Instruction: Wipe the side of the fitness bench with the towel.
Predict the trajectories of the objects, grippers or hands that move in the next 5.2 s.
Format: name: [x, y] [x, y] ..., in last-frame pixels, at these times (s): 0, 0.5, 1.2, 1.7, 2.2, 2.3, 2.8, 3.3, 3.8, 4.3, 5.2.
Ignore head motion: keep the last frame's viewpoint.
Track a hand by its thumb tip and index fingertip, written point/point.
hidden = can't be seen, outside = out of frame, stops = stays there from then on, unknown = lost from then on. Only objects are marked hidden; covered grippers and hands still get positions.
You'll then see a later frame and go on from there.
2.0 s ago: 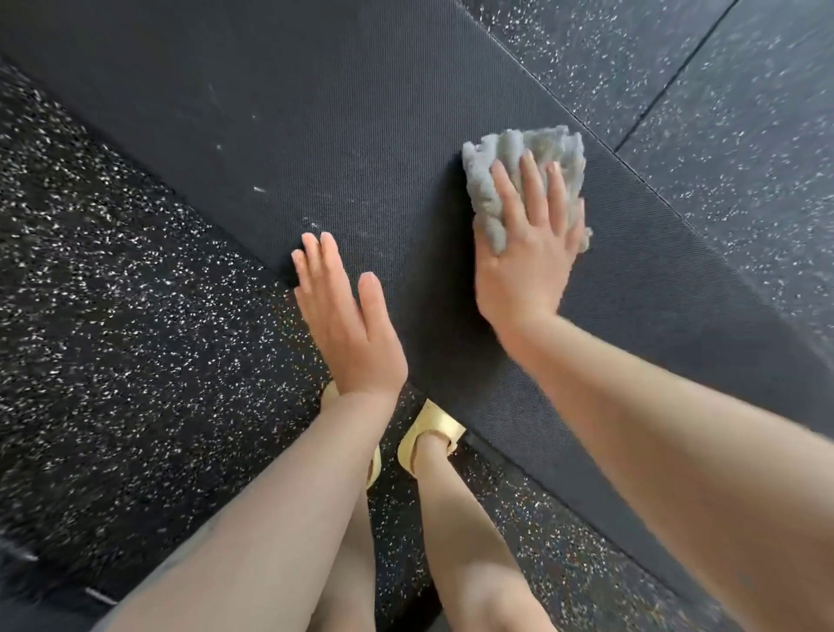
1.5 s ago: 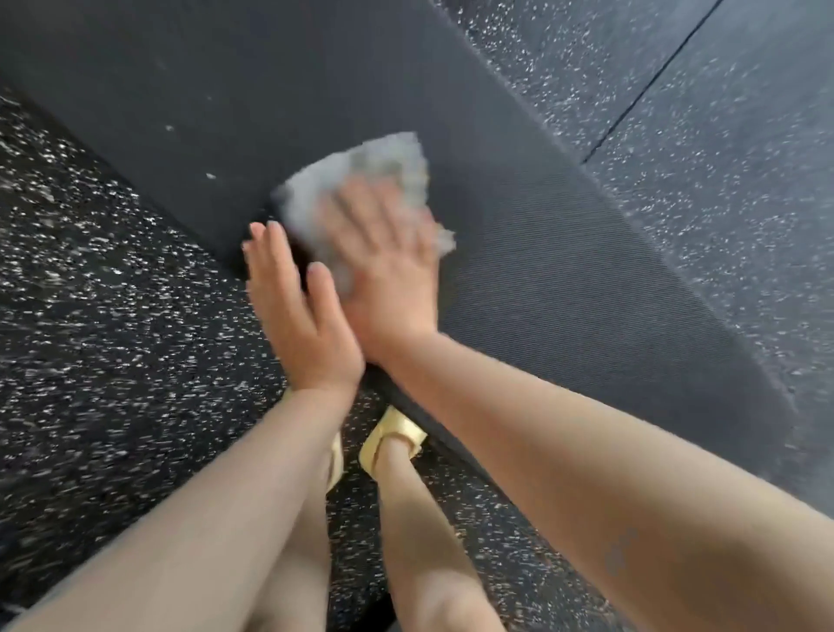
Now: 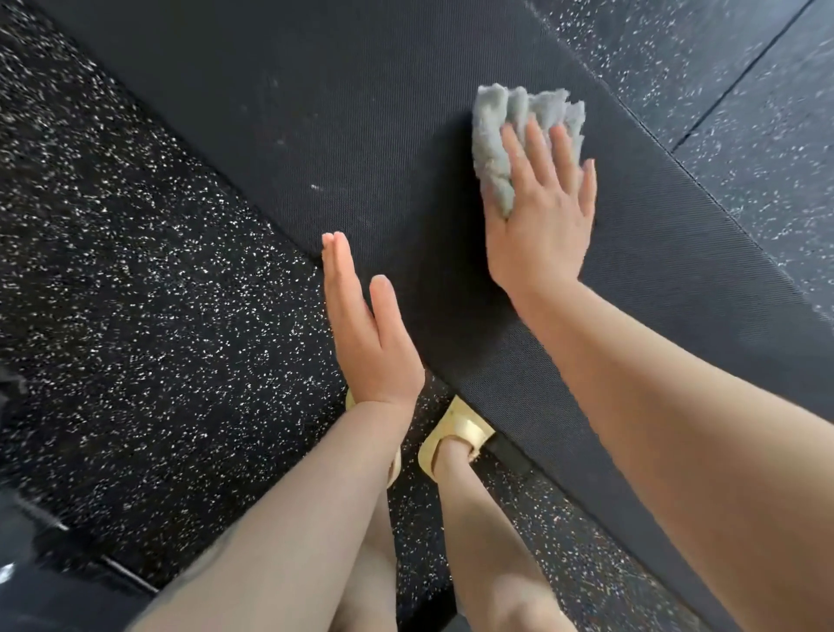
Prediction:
gray fluffy towel: [526, 143] [546, 128] [460, 146] [456, 76] [392, 29] [284, 121] [351, 165] [409, 52] [433, 4] outside [276, 131]
left hand: [370, 280]/[338, 238] [349, 257]/[323, 219] [249, 181]/[223, 152] [226, 140]/[216, 111] [230, 136]/[207, 113] [228, 127]/[205, 111] [187, 96]/[164, 76] [195, 75]/[136, 40] [202, 67]/[133, 31] [206, 75]/[138, 40] outside
right hand: [492, 185]/[510, 120] [481, 159]/[508, 96] [458, 191]/[432, 141] [430, 115]/[442, 46] [336, 66]/[361, 4] [268, 187]/[246, 139] [381, 196]/[326, 190] [414, 105]/[374, 65] [443, 58]/[403, 3] outside [300, 164]/[237, 138]

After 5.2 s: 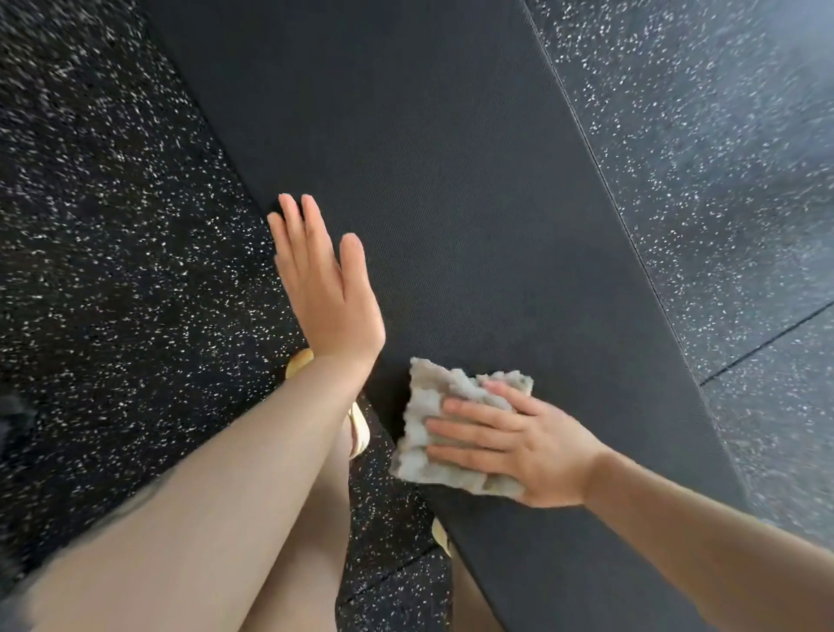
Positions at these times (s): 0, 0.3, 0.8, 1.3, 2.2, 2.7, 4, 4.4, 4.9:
gray fluffy towel: [463, 427] [488, 214] [438, 127] [410, 290] [546, 541] outside outside outside outside
left hand: [340, 236]/[300, 197] [343, 231]/[296, 193] [271, 163]/[241, 113] [288, 167]/[254, 118] [526, 417]/[550, 366] outside/[681, 605] outside outside outside
right hand: [474, 462]/[430, 432] [433, 255]/[449, 199] [391, 172]/[401, 105] [376, 343]/[363, 291] [506, 574]/[528, 526] outside outside outside outside

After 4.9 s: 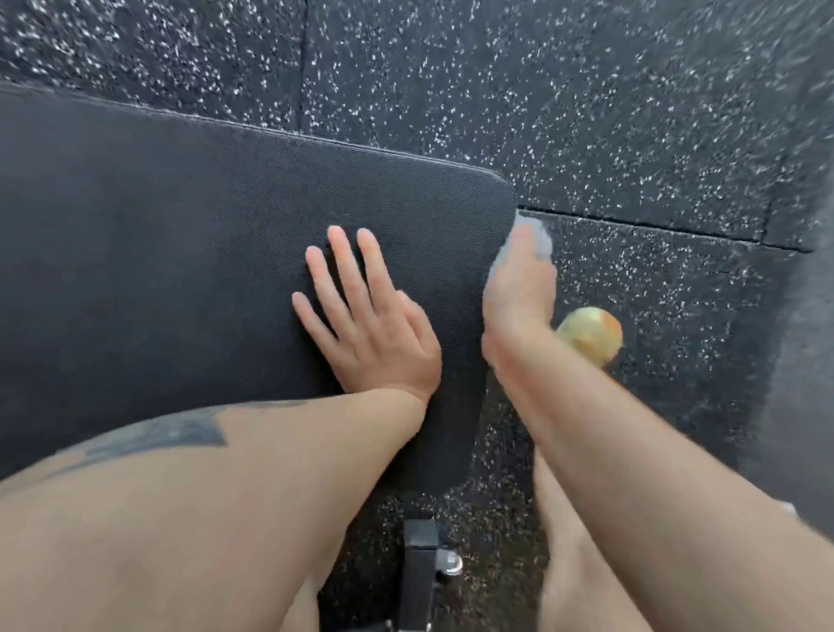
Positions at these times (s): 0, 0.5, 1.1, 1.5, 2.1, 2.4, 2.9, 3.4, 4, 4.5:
gray fluffy towel: [528, 245] [448, 135] [301, 125] [391, 147] [275, 100] [48, 57] [145, 73] [77, 83] outside outside
left hand: [387, 295]/[354, 238] [396, 297]/[361, 238] [394, 297]/[357, 240] [396, 298]/[358, 243] outside outside outside outside outside outside
right hand: [524, 219]/[499, 231] [447, 126]/[428, 146] [300, 129]/[311, 137] [389, 160]/[395, 146] [250, 100]/[263, 119] [56, 75]/[35, 83] [136, 92]/[95, 67] [63, 84]/[50, 95] outside outside

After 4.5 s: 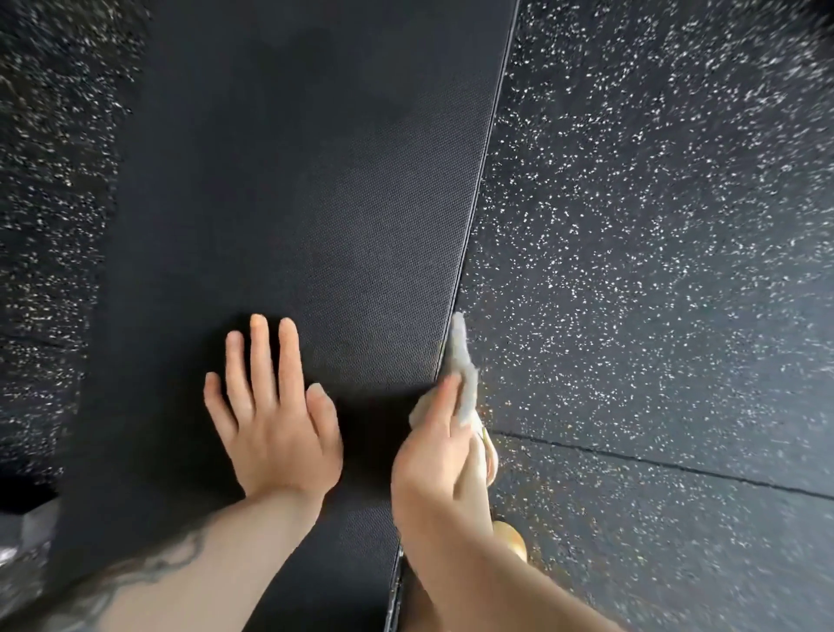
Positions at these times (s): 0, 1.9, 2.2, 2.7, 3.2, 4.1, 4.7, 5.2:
gray fluffy towel: [456, 375] [526, 50] [504, 137] [524, 44] outside outside [534, 14] outside
left hand: [306, 388]/[276, 324] outside outside outside outside outside outside outside
right hand: [438, 400]/[453, 380] [508, 49]/[492, 67] [506, 107]/[482, 133] [517, 11]/[495, 56] outside outside outside/[512, 8] outside

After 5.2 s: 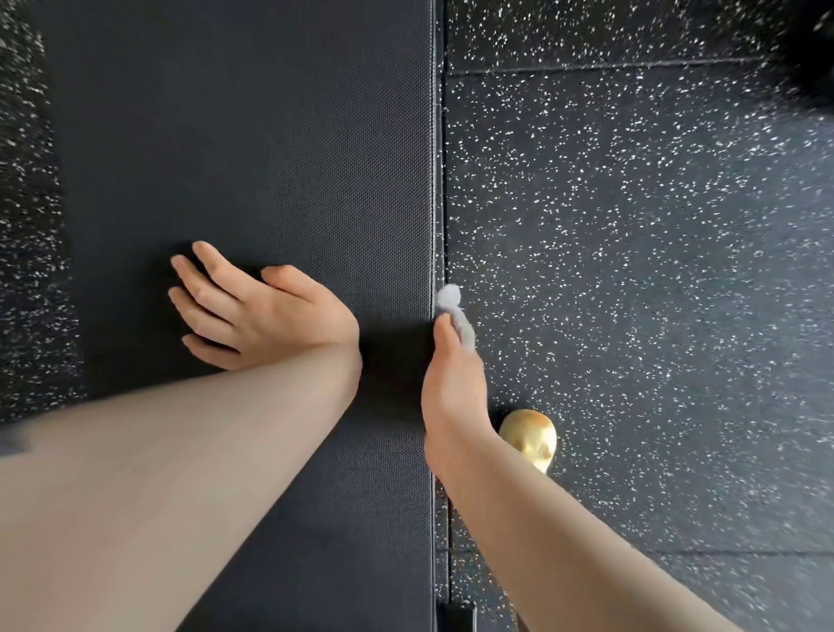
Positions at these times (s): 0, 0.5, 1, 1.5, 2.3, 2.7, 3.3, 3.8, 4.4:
gray fluffy towel: [456, 319] [455, 264] [450, 253] [448, 267] [476, 113] outside outside outside outside
left hand: [260, 281]/[196, 256] [258, 277]/[195, 253] [258, 282]/[190, 253] [269, 284]/[202, 252] [228, 46]/[153, 39] [234, 39]/[160, 45] [235, 48]/[165, 58] [236, 45]/[173, 59] [137, 187]/[125, 260]
right hand: [445, 318]/[428, 304] [439, 283]/[420, 278] [434, 248]/[415, 263] [436, 263]/[455, 243] [472, 76]/[485, 69] outside outside outside outside

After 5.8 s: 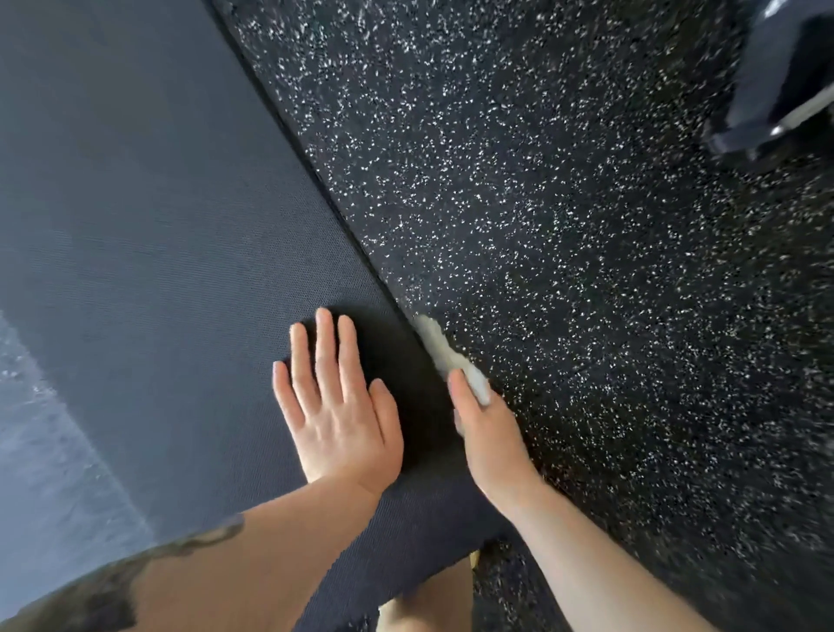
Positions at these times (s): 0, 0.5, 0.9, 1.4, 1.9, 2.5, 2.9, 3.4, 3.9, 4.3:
gray fluffy towel: [453, 366] [447, 355] [411, 294] [290, 100] outside outside outside outside outside outside
left hand: [368, 384]/[332, 322] [239, 197]/[190, 146] [210, 158]/[157, 105] [214, 165]/[167, 119] [163, 108]/[127, 73] outside outside outside outside outside
right hand: [451, 367]/[429, 394] [440, 354]/[421, 341] [400, 299]/[383, 274] [272, 95]/[271, 86] outside outside outside outside outside outside

